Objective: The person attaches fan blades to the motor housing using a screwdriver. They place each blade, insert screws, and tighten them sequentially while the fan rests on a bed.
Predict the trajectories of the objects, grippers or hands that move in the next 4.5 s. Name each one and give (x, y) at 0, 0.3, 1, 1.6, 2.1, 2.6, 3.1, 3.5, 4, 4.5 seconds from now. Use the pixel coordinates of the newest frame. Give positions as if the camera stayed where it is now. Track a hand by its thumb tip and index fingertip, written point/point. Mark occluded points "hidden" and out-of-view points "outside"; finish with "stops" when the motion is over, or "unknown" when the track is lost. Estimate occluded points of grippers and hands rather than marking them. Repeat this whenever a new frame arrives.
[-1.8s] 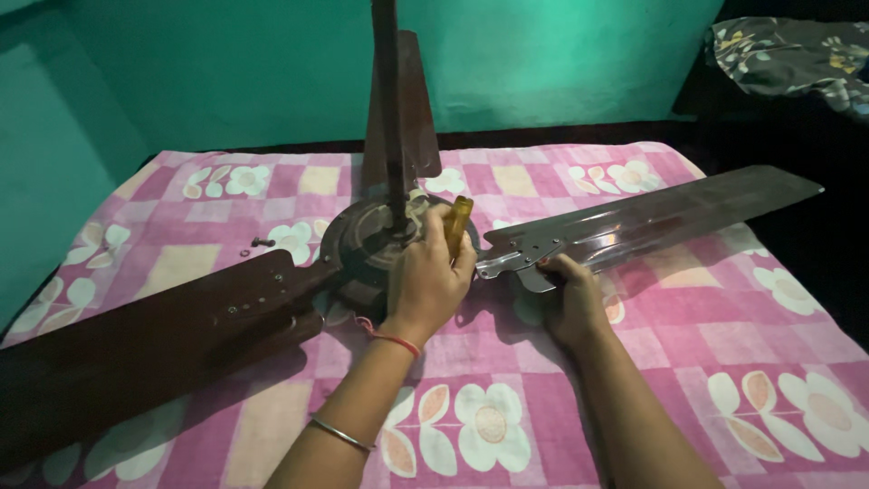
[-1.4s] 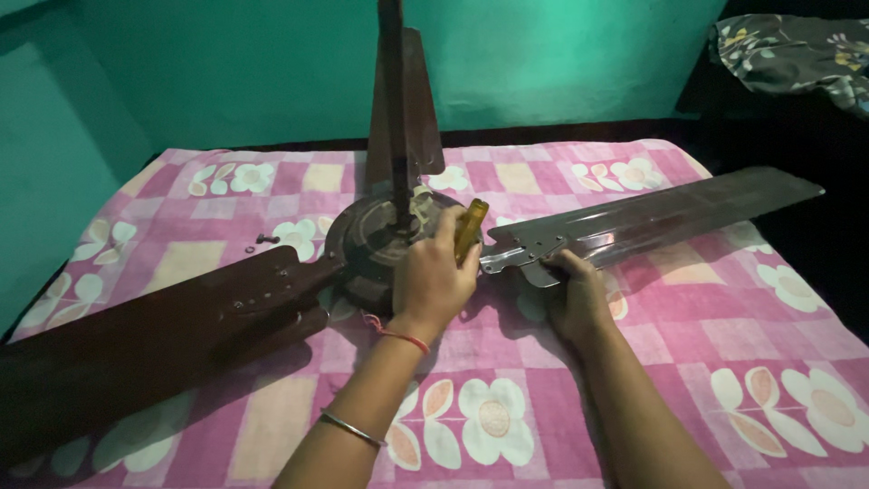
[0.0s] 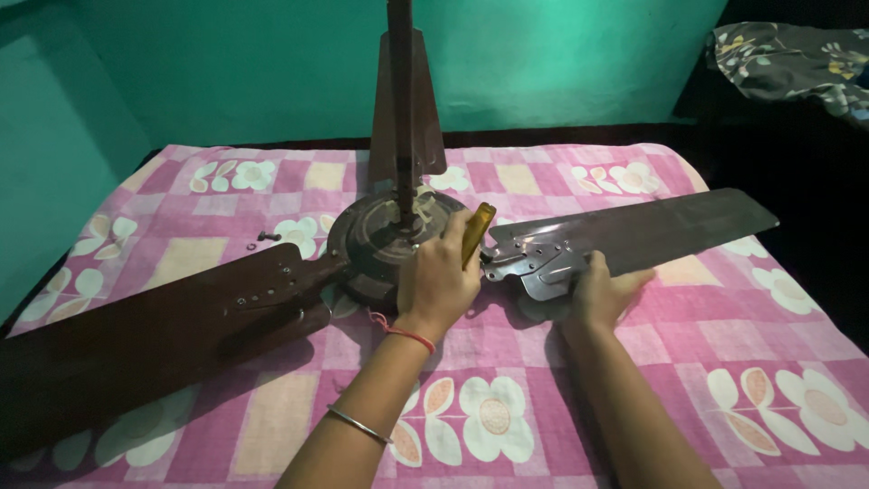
yellow-handled screwdriver: (471, 244) (471, 246) (462, 246) (465, 250) (495, 304) (416, 375) stops
brown fan blade: (635, 235) (637, 234) (630, 232) (634, 247) (620, 257) stops
small dark screw: hidden hidden hidden (495, 267) (517, 234) (377, 265) (277, 230) (276, 225) (271, 232) (271, 232)
left hand: (478, 242)/(475, 214) (479, 245)/(473, 215) (479, 244)/(470, 220) (480, 246)/(471, 227) (492, 322)/(488, 296) (311, 230)/(312, 226) (204, 294)/(181, 268) (203, 295)/(184, 271) (211, 294)/(182, 271) (214, 259)/(181, 265)
right hand: (595, 253)/(631, 252) (567, 250)/(606, 220) (493, 294)/(494, 244) (489, 275)/(491, 261) (517, 239)/(522, 224) (386, 278)/(378, 260) (272, 237)/(268, 226) (272, 228)/(271, 217) (266, 227)/(262, 222) (342, 277)/(328, 258)

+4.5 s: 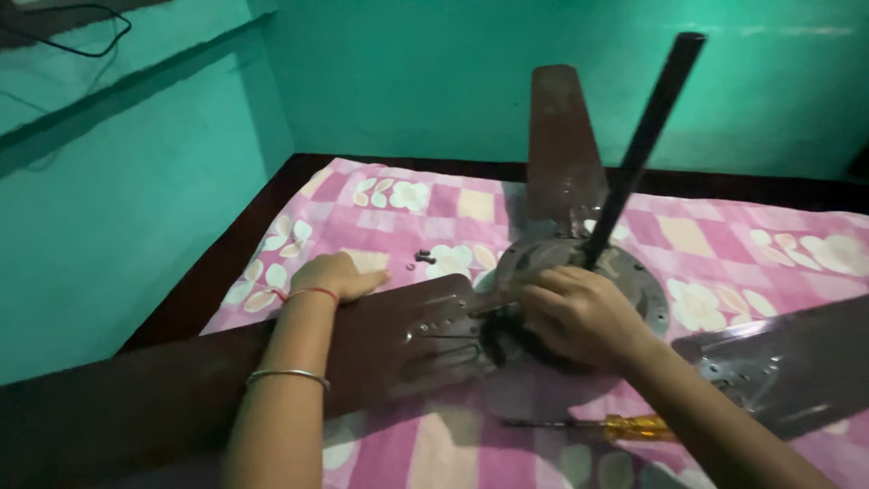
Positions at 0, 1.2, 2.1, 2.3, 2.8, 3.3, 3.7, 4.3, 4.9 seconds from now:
brown fan blade: (801, 364) outside outside outside outside outside (652, 64) outside (242, 171)
left hand: (385, 274)/(350, 274) (776, 360)/(747, 333) (770, 321)/(735, 335) (784, 314)/(750, 328) (704, 307)/(688, 327) (675, 270)/(651, 254) (489, 151)/(473, 145) (129, 29)/(104, 4) (192, 218)/(172, 207)
right hand: (530, 316)/(517, 294) (860, 324)/outside outside (866, 343)/outside (808, 323)/(819, 301) (777, 310)/(800, 246) (583, 198)/(618, 101) (248, 113)/(263, 30) (265, 212)/(260, 224)

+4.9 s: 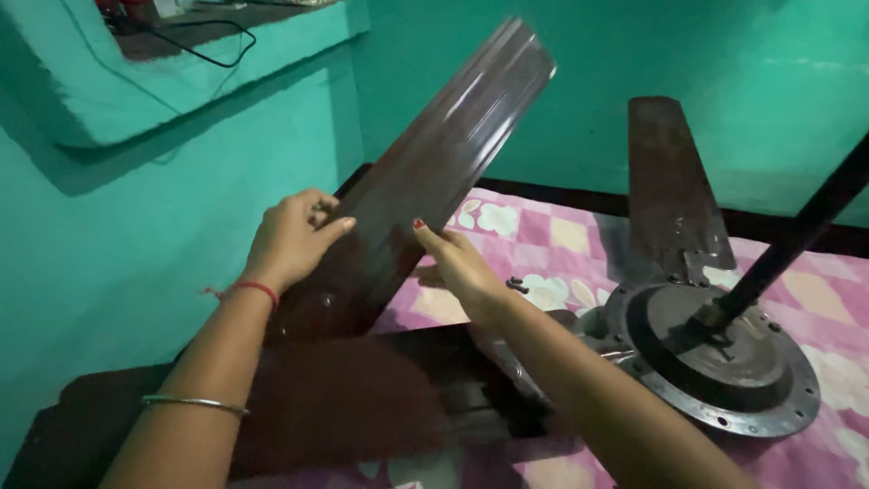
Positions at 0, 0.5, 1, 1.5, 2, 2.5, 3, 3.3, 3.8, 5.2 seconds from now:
brown fan blade: (414, 183) (402, 289) (403, 297) (449, 346) stops
ceiling fan motor with downrod and blades: (709, 350) (709, 350) (709, 350) (709, 350) (709, 350) (721, 352) (728, 353) (720, 354) stops
left hand: (351, 221)/(333, 209) (366, 314)/(345, 317) (376, 295)/(361, 290) (551, 314)/(535, 300) (697, 363)/(654, 321) (706, 363)/(662, 319) (672, 352)/(646, 317) (683, 372)/(639, 324) (679, 386)/(657, 351) (631, 402)/(658, 380)
right hand: (420, 222)/(403, 233) (423, 297)/(426, 303) (438, 291)/(464, 310) (568, 363)/(563, 331) (738, 427)/(727, 377) (754, 432)/(756, 363) (774, 454)/(771, 410) (780, 436)/(774, 407) (771, 472)/(781, 418) (777, 455)/(757, 411)

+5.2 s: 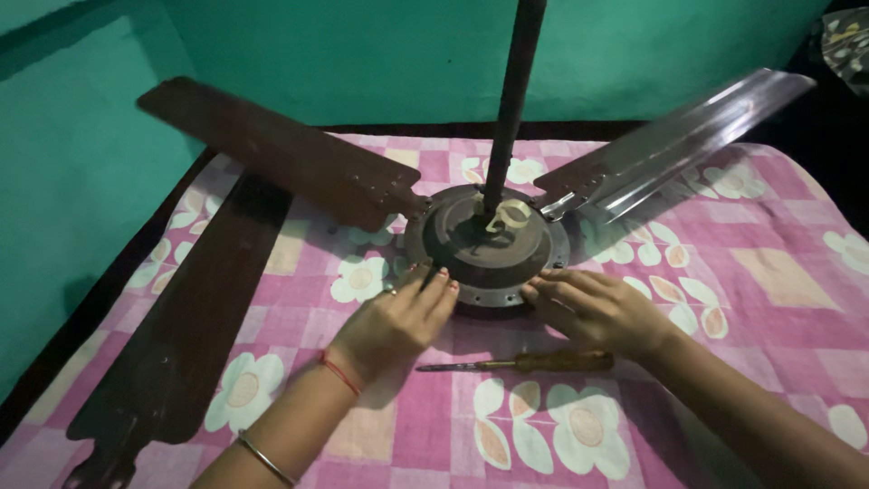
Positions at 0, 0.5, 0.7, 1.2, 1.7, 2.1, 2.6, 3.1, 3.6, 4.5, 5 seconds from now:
yellow-handled screwdriver: (519, 363) (519, 363) (519, 363) (519, 363) (519, 363) (516, 365) (502, 332) (351, 247) (349, 135) (537, 165) (543, 183)
left hand: (430, 306)/(449, 281) (433, 322)/(454, 287) (411, 321)/(444, 280) (442, 308)/(453, 284) (422, 299)/(438, 281) (410, 310)/(438, 275) (497, 351)/(489, 316) (371, 250)/(358, 229) (358, 124)/(293, 60) (551, 177)/(557, 64) (555, 202)/(562, 90)
right hand: (546, 318)/(525, 286) (561, 298)/(540, 278) (557, 299)/(539, 278) (555, 308)/(541, 272) (549, 317)/(534, 288) (546, 384)/(544, 357) (516, 349)/(516, 315) (517, 332)/(508, 284) (503, 302)/(504, 290) (521, 315)/(509, 291) (520, 314)/(511, 292)

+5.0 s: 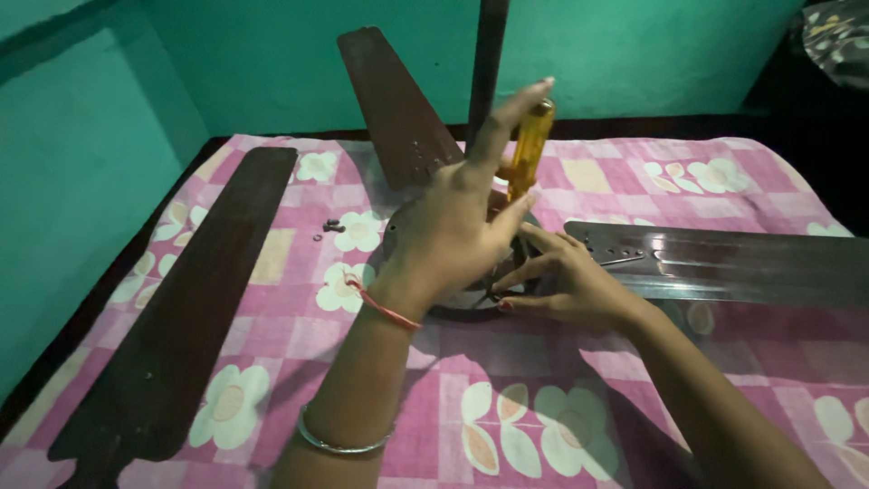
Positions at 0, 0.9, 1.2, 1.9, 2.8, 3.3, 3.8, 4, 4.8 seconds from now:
yellow-handled screwdriver: (521, 179) (521, 184) (523, 188) (522, 186) (531, 187) (548, 191) (537, 187) (525, 186) (538, 193)
left hand: (534, 198)/(535, 85) (542, 190)/(536, 81) (556, 200)/(544, 88) (552, 201)/(539, 95) (563, 202)/(545, 89) (575, 205)/(568, 97) (557, 202)/(548, 92) (550, 199)/(534, 92) (567, 200)/(557, 96)

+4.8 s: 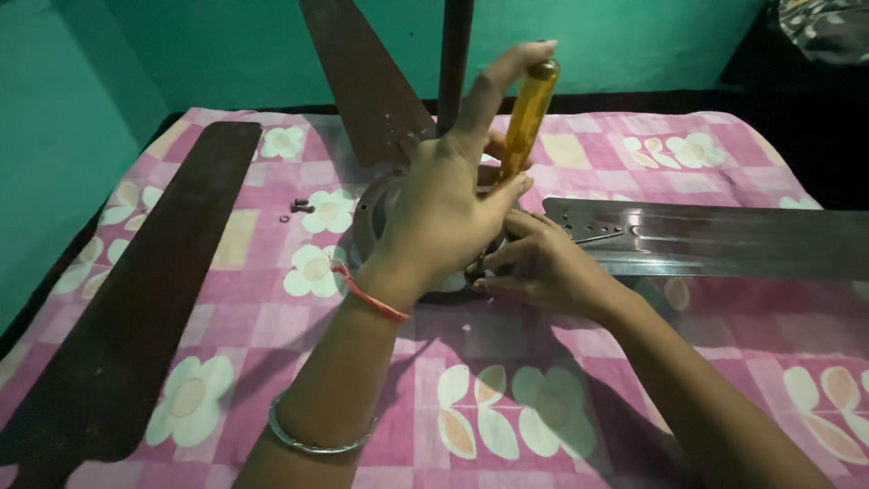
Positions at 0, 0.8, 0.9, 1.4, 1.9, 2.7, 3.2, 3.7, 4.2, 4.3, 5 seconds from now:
yellow-handled screwdriver: (513, 163) (488, 154) (486, 153) (503, 164) (527, 156) (517, 158) (499, 159) (508, 185) (490, 194) (491, 194) hidden
left hand: (544, 172)/(533, 53) (522, 157)/(514, 42) (517, 162)/(506, 46) (538, 174)/(532, 64) (546, 172)/(575, 48) (537, 176)/(550, 53) (541, 167)/(523, 56) (617, 61)/(580, 94) (526, 57)/(501, 130) (530, 56)/(503, 129) (528, 65)/(507, 139)
right hand: (486, 292)/(475, 271) (496, 288)/(482, 263) (494, 286)/(480, 263) (494, 295)/(481, 267) (497, 287)/(484, 266) (503, 287)/(488, 253) (500, 289)/(486, 255) (502, 284)/(487, 254) (498, 284)/(482, 247) (496, 286)/(482, 247) (501, 265)/(493, 218)

